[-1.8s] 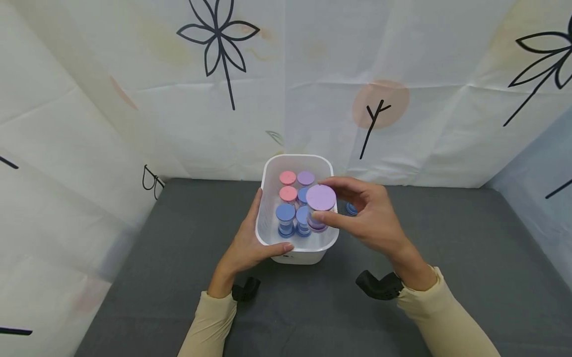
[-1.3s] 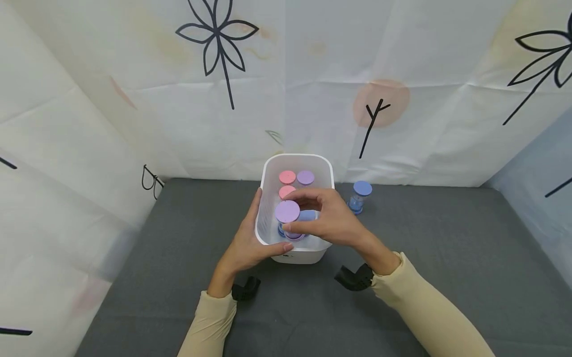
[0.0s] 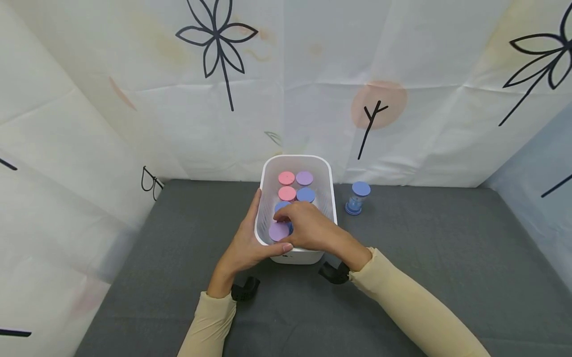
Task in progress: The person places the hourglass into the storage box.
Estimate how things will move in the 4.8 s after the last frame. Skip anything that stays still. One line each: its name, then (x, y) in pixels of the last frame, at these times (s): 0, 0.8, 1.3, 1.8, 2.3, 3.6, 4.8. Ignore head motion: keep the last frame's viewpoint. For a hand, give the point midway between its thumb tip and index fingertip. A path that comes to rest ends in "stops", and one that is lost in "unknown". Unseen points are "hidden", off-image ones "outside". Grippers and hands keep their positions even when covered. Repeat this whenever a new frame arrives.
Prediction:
right hand: (274, 234) (309, 200) (356, 185) (364, 186) (362, 191) (360, 191) (372, 186)

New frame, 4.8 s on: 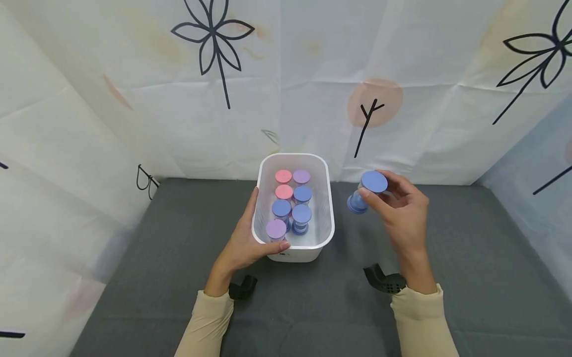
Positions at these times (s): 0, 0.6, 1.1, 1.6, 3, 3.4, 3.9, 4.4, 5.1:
blue hourglass: (366, 191) (343, 204) (305, 221) (296, 227) (294, 229) (295, 232) stops
right hand: (369, 184) (346, 198) (302, 217) (292, 230) (292, 237) (295, 240) (294, 238) (299, 214) (301, 218)

